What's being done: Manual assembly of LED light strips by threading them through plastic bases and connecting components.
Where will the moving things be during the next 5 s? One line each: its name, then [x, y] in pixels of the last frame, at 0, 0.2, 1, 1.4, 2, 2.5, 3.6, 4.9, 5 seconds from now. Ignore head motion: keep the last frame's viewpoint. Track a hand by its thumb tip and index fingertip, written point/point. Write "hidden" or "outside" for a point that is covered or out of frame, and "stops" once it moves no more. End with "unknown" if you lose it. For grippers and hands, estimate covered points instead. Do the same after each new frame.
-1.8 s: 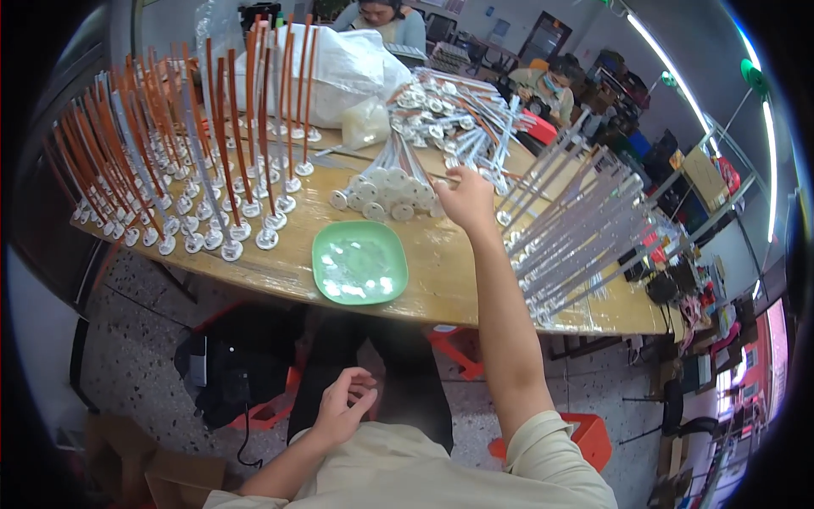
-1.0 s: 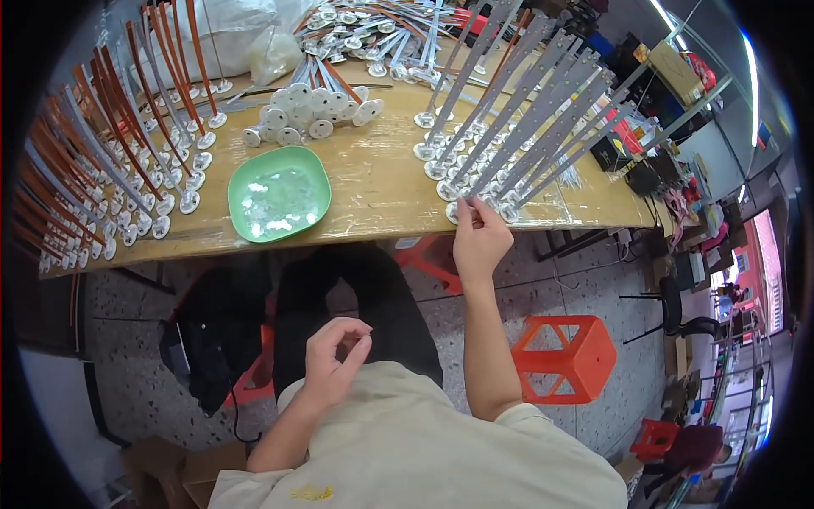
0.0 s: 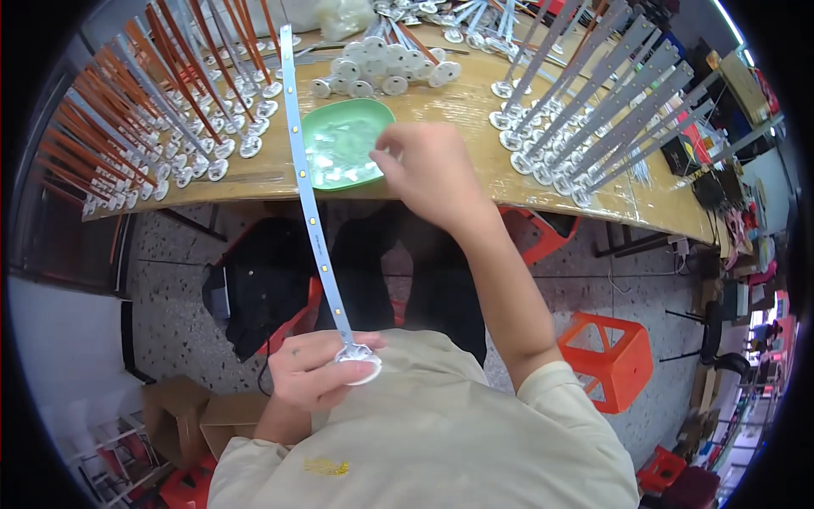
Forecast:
LED strip with round white base: [309, 210] [343, 222] [303, 222] [351, 207] [428, 223] [419, 219] [445, 272] [407, 135] [476, 71]
left hand: [369, 362]/[374, 359] [326, 389]/[326, 376] [306, 412]/[305, 367] [416, 379]/[415, 358] [454, 341]/[468, 321] [442, 328]/[458, 305] [469, 372]/[480, 304] [485, 272]/[493, 237] [488, 201]/[491, 169]
right hand: [385, 158]/[388, 151] [374, 144]/[367, 141] [383, 148]/[380, 141] [513, 247]/[507, 230] [512, 290]/[507, 281] [503, 294]/[504, 287] [479, 347]/[497, 338] [499, 328]/[510, 316] [498, 315]/[503, 310]

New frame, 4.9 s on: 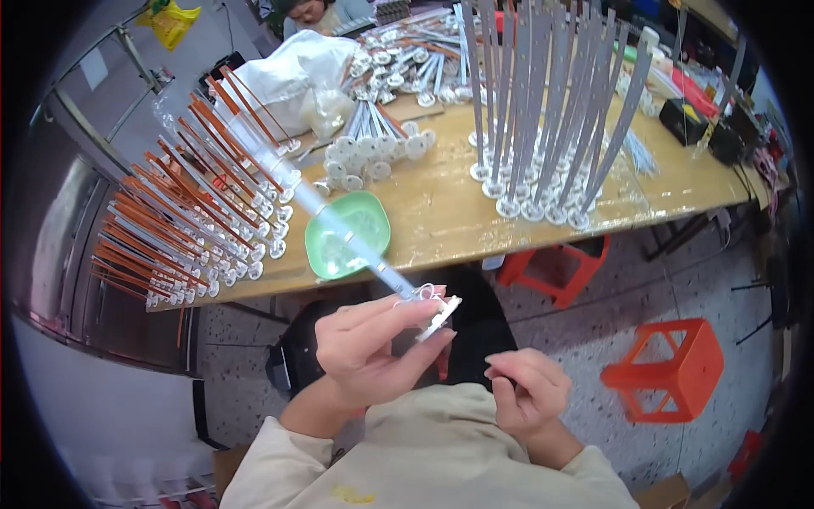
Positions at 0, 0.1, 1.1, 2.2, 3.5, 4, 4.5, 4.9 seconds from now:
LED strip with round white base: [346, 237] [389, 161] [381, 110] hidden hidden hidden hidden hidden
LED strip with round white base: hidden hidden [559, 133] [378, 303] [266, 407] [313, 430] [332, 416] [323, 420]
left hand: [446, 328]/[434, 299] [434, 267]/[427, 240] [387, 115]/[383, 104] [390, 375]/[412, 367] [399, 423]/[401, 405] [416, 412]/[399, 383] [433, 391]/[418, 356] [425, 395]/[406, 356]
right hand: [494, 372]/[498, 360] [501, 359]/[503, 354] [526, 223]/[534, 211] [411, 405]/[410, 385] [359, 240]/[354, 232] [361, 240]/[353, 237] [368, 241]/[362, 237] [365, 245]/[366, 241]

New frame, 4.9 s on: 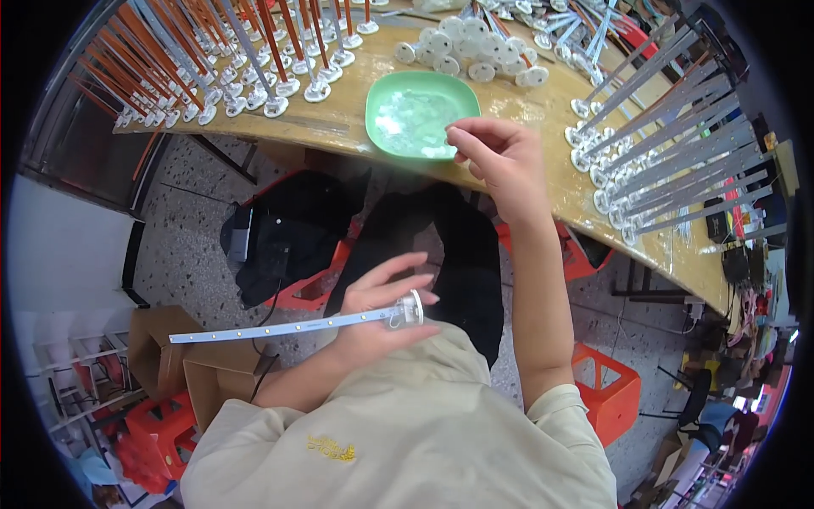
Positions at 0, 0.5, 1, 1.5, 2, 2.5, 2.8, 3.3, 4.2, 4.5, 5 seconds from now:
LED strip with round white base: [299, 327] [335, 341] [329, 345] [332, 337] [381, 330] [368, 344] [382, 334] [369, 338] [303, 178] [434, 195] [516, 214]
left hand: [433, 332]/[431, 280] [452, 346]/[453, 293] [463, 370]/[472, 329] [458, 384]/[474, 338] [419, 414]/[468, 331] [441, 412]/[472, 342] [433, 415]/[474, 339] [417, 431]/[474, 365] [415, 373]/[435, 340] [424, 375]/[444, 350] [443, 328]/[451, 288]
right hand: [451, 136]/[449, 133] [458, 296]/[457, 284] [484, 335]/[487, 326] [489, 339]/[493, 333] [449, 367]/[464, 364] [453, 381]/[463, 367] [447, 384]/[466, 366] [441, 387]/[448, 375] outside/[539, 497] [436, 371]/[450, 354] [459, 336]/[479, 322]

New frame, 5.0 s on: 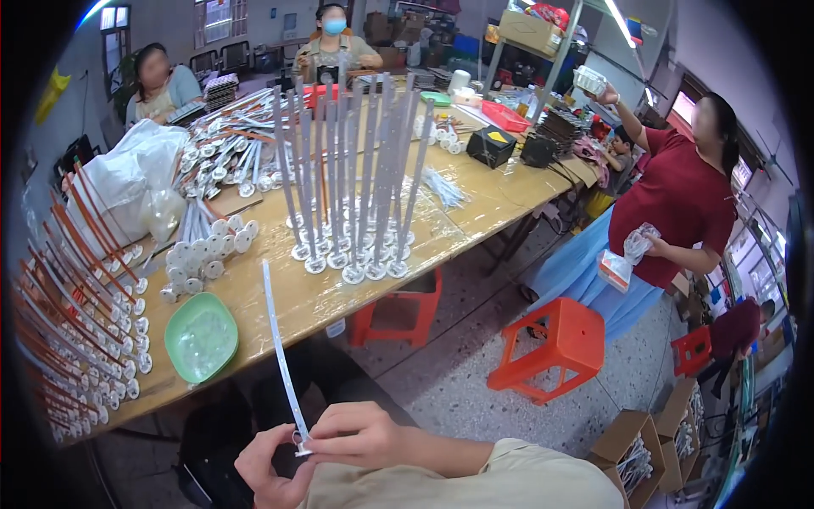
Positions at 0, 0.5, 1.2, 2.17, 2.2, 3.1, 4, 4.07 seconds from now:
LED strip with round white base: [282, 363] [175, 258] [200, 220] hidden hidden hidden hidden hidden
LED strip with round white base: hidden hidden hidden [229, 212] [227, 231] [278, 377] [170, 440] [169, 440]
left hand: [313, 459]/[292, 435] [202, 331]/[191, 310] [202, 229]/[197, 216] [266, 271]/[269, 278] [265, 299]/[271, 307] [331, 464]/[341, 469] [263, 475]/[257, 473] [263, 475]/[257, 473]
right hand: [316, 459]/[310, 445] [281, 327]/[282, 319] [286, 305]/[297, 311] [306, 332]/[313, 310] [311, 352]/[318, 326] [351, 484]/[345, 482] [215, 342]/[215, 339] [214, 339]/[213, 337]

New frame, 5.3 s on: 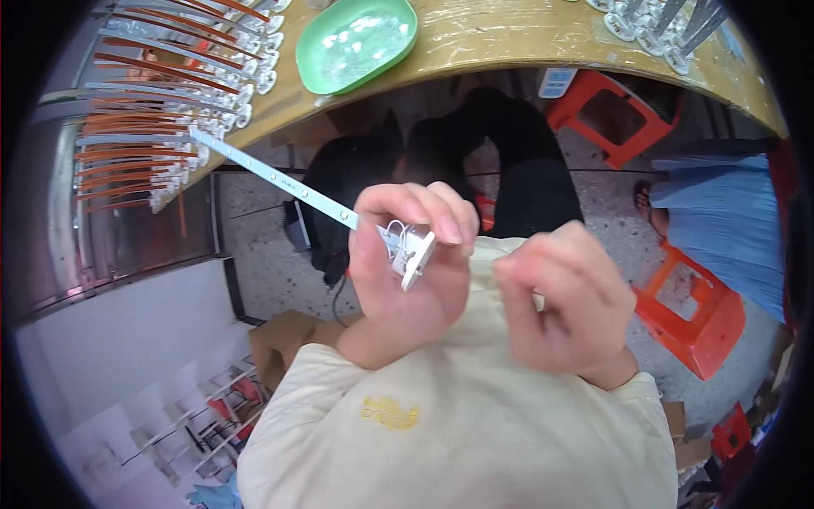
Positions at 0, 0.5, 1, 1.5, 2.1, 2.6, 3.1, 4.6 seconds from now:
LED strip with round white base: [305, 193] [298, 193] [314, 117] [426, 13] outside hidden hidden hidden
LED strip with round white base: hidden hidden hidden hidden hidden hidden outside [334, 96]
left hand: [345, 221]/[417, 217] [338, 210]/[451, 243] [396, 168]/[483, 238] [418, 96]/[517, 162] [350, 152]/[420, 156] [357, 162]/[399, 164] [452, 200]/[455, 184] [422, 270]/[408, 254]
right hand: [499, 263]/[509, 259] [453, 265]/[465, 265] [467, 259]/[484, 241] [502, 192]/[482, 162] outside outside outside [364, 39]/[367, 34]

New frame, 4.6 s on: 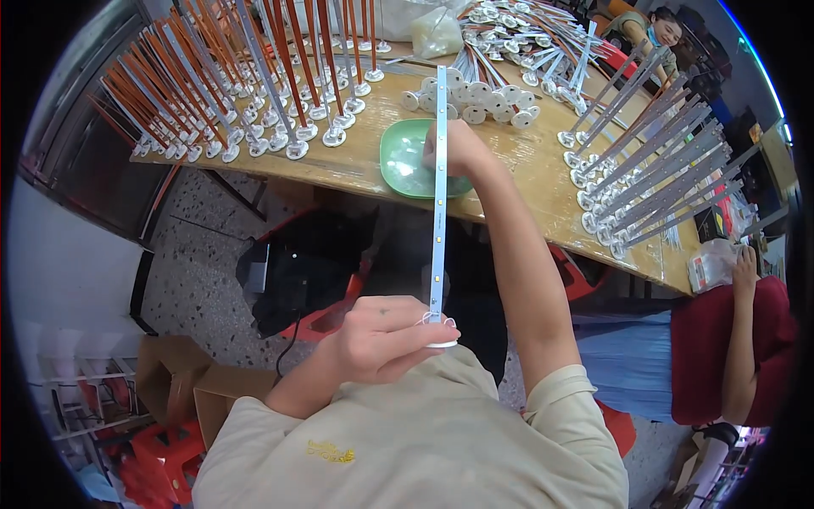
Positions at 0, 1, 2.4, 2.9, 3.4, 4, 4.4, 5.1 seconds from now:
LED strip with round white base: [440, 210] [421, 210] [473, 252] [482, 266] [451, 288] [448, 259] [503, 152] [490, 50]
small clear plastic film piece: hidden [453, 151] [498, 338] [517, 339] [507, 336] hidden hidden hidden
left hand: [443, 346]/[451, 332] [450, 327]/[463, 306] [492, 342]/[492, 315] [491, 363]/[510, 288] [498, 351]/[516, 306] [492, 336]/[514, 306] [513, 277]/[540, 250] [491, 50]/[496, 58]
right hand: [426, 154]/[426, 150] [461, 147]/[461, 142] [490, 346]/[503, 337] [520, 343]/[536, 337] [510, 341]/[527, 338] [501, 340]/[521, 324] [550, 207]/[553, 210] [528, 189]/[539, 189]

